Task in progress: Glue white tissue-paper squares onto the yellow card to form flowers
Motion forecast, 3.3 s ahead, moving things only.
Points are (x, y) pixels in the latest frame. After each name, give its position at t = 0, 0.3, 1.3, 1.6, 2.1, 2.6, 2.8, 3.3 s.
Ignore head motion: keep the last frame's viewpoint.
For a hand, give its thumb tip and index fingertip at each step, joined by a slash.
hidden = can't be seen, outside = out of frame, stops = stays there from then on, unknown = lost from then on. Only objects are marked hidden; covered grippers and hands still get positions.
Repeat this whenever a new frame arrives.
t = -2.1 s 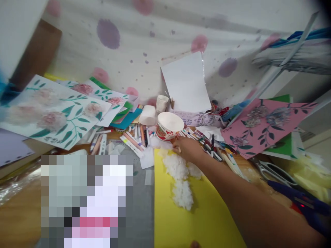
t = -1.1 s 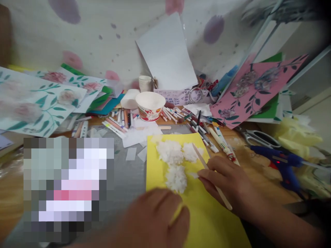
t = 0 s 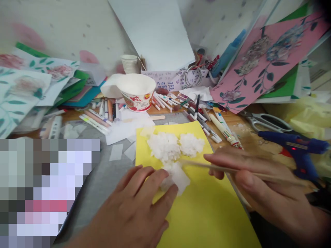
wooden craft stick: (243, 174) (242, 179) (214, 194) (216, 196) (222, 187) (214, 205) (234, 175) (270, 177)
left hand: (168, 215)/(176, 189) (172, 217)/(177, 191) (167, 226)/(174, 191) (160, 216)/(176, 188) (160, 218)/(176, 191) (163, 220)/(176, 192) (162, 217)/(177, 190) (172, 221)/(183, 197)
right hand: (226, 171)/(199, 166) (231, 177)/(211, 181) (191, 191)/(187, 198) (195, 190)/(188, 196) (209, 184)/(196, 189) (188, 192)/(183, 198) (218, 164)/(205, 178) (248, 169)/(226, 155)

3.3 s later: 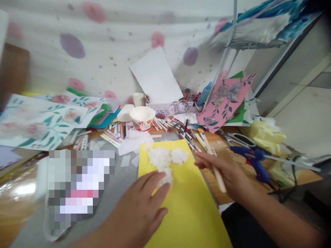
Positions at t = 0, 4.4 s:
wooden craft stick: (215, 169) (139, 141)
right hand: (206, 166)/(194, 158) (142, 146)/(141, 150)

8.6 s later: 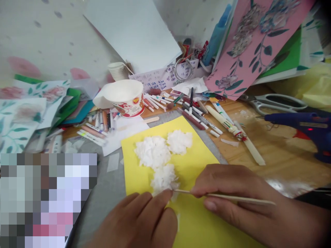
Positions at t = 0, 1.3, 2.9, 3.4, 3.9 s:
wooden craft stick: (225, 197) (219, 187) (207, 185) (230, 172) hidden
white tissue-paper square: (174, 198) (173, 193) (168, 190) hidden hidden
left hand: (156, 217)/(164, 226) (163, 185)/(162, 195) unknown
right hand: (201, 200)/(190, 205) (200, 184)/(194, 195) (185, 181)/(184, 200) (203, 164)/(202, 180) unknown

